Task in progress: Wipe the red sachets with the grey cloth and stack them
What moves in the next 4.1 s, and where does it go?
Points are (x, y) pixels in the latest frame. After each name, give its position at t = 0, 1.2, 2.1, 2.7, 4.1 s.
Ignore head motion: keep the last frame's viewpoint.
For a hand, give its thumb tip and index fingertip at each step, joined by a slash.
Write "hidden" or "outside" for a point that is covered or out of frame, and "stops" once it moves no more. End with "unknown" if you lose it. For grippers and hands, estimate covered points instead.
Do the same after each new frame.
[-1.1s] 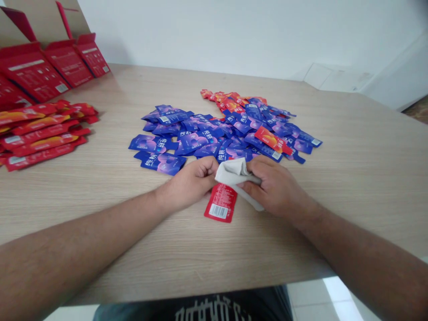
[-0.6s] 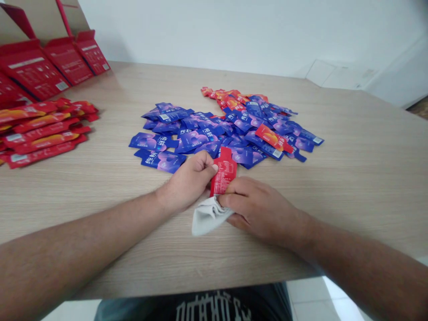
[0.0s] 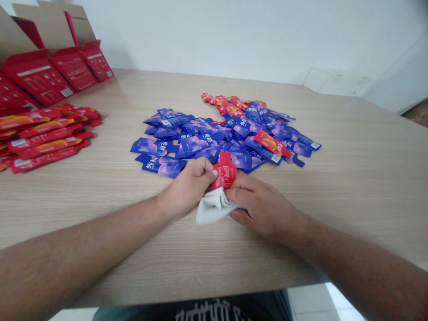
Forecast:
grey cloth: (215, 206) (235, 178) (224, 190) (251, 156) (248, 184)
red sachet: (224, 177) (224, 205) (220, 200) (228, 202) (228, 196)
left hand: (220, 172)/(213, 175) (228, 187)/(220, 187) (226, 177)/(214, 180) (229, 183)/(217, 184) (227, 182)/(221, 187)
right hand: (231, 209)/(224, 203) (241, 183)/(244, 181) (238, 197)/(234, 191) (250, 161)/(253, 157) (240, 180)/(237, 178)

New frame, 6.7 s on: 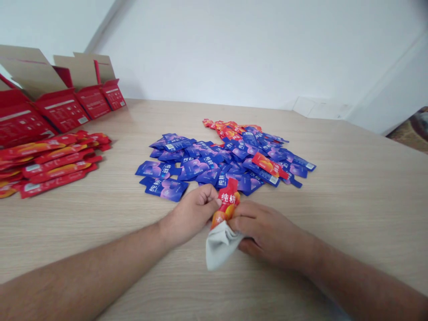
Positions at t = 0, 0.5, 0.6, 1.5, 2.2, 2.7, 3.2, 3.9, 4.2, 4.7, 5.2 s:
grey cloth: (221, 243) (228, 216) (225, 226) (228, 217) (235, 206) (240, 197) (241, 198) (237, 201) (230, 217) (233, 207) (221, 250)
red sachet: (225, 206) (226, 199) (227, 197) (226, 197) (225, 223) (226, 226) (227, 226) (225, 225) (225, 215) (224, 224) (226, 208)
left hand: (226, 200)/(218, 206) (224, 198)/(217, 204) (224, 198)/(217, 204) (223, 196)/(214, 202) (228, 204)/(219, 207) (230, 211)/(221, 212) (230, 210)/(220, 212) (227, 208)/(219, 210) (226, 206)/(219, 209) stops
right hand: (239, 233)/(233, 232) (240, 224)/(235, 218) (239, 229)/(234, 226) (242, 224)/(236, 219) (242, 211)/(242, 208) (243, 204)/(246, 199) (243, 202)/(246, 200) (242, 209)/(245, 208) (241, 221)/(240, 218) (241, 217)/(240, 212) (238, 238)/(231, 236)

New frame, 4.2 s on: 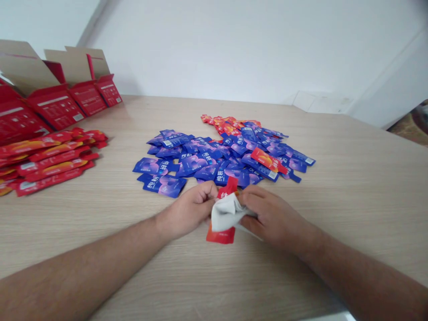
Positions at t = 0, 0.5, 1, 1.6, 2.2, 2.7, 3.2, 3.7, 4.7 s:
grey cloth: (228, 212) (231, 203) (219, 244) (223, 223) (230, 206) (234, 199) (241, 193) (236, 199) (232, 206)
red sachet: (223, 210) (222, 220) (225, 203) (225, 196) (223, 215) (222, 219) (223, 220) (222, 224) (222, 224)
right hand: (239, 216)/(238, 213) (239, 212)/(239, 207) (236, 233)/(230, 231) (237, 227)/(231, 222) (240, 212)/(237, 207) (240, 206)/(243, 204) (242, 197)/(245, 194) (239, 204)/(242, 200) (237, 211)/(240, 207)

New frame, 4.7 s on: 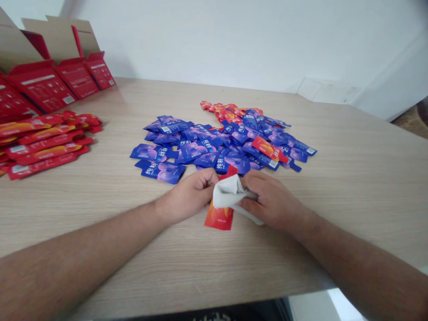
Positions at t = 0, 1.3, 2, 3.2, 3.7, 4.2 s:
grey cloth: (231, 193) (232, 187) (238, 183) (247, 185) (247, 196) hidden
red sachet: (220, 210) (222, 201) (222, 205) (189, 163) outside hidden
left hand: (225, 189)/(217, 192) (223, 183)/(214, 186) (225, 190)/(217, 192) (185, 155)/(177, 155) outside outside
right hand: (235, 198)/(239, 194) (237, 198)/(238, 194) (238, 188)/(242, 185) (245, 181)/(249, 181) (246, 193)/(248, 190) unknown

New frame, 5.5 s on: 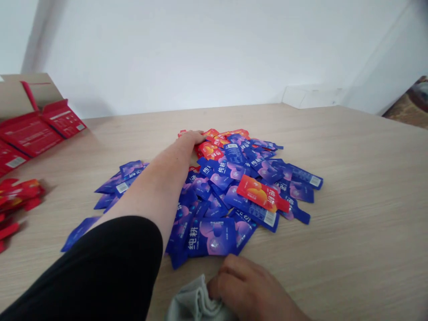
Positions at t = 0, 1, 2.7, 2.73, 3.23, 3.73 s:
bunch of red sachets: hidden hidden (215, 147) (215, 147) (236, 144) (259, 204)
right hand: outside/(204, 303) (211, 318)/(208, 293) outside/(212, 298) outside/(212, 297) (206, 320)/(210, 294) outside/(211, 295)

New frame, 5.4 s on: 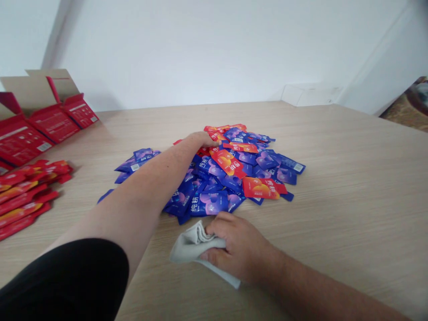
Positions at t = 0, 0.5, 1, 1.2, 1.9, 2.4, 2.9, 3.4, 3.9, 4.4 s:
grey cloth: (196, 247) (195, 246) (194, 246) (195, 246) (192, 253) stops
bunch of red sachets: hidden (210, 150) (211, 141) (206, 142) (210, 172) (207, 180) stops
right hand: (201, 259)/(207, 246) (199, 260)/(205, 245) (199, 258)/(205, 243) (198, 258)/(206, 243) (198, 265)/(202, 248) stops

